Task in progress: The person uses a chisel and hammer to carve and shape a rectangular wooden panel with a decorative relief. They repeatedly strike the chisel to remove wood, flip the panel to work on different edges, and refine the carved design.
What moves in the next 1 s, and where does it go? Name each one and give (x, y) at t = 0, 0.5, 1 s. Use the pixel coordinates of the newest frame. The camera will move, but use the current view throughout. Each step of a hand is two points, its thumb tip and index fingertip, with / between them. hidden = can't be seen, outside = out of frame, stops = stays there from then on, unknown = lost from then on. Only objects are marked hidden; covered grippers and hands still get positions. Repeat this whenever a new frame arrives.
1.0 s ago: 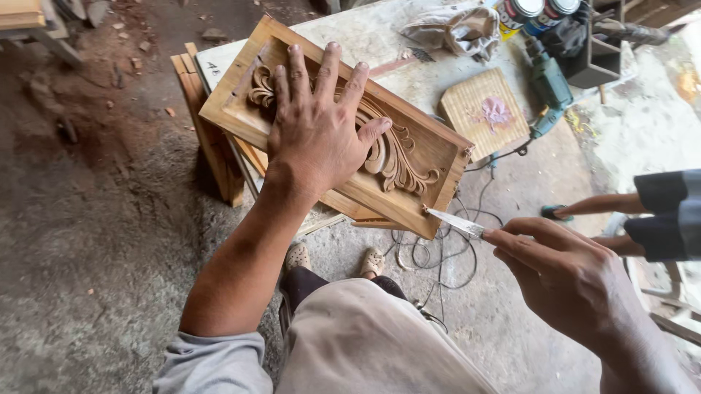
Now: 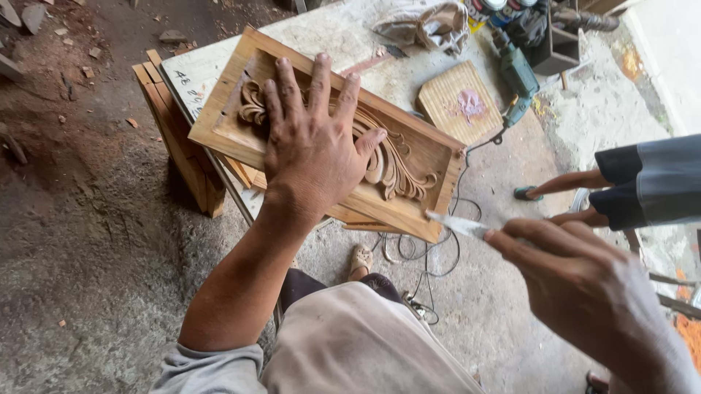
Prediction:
right hand: (517, 257)/(489, 238) (527, 257)/(493, 240) (527, 267)/(487, 245)

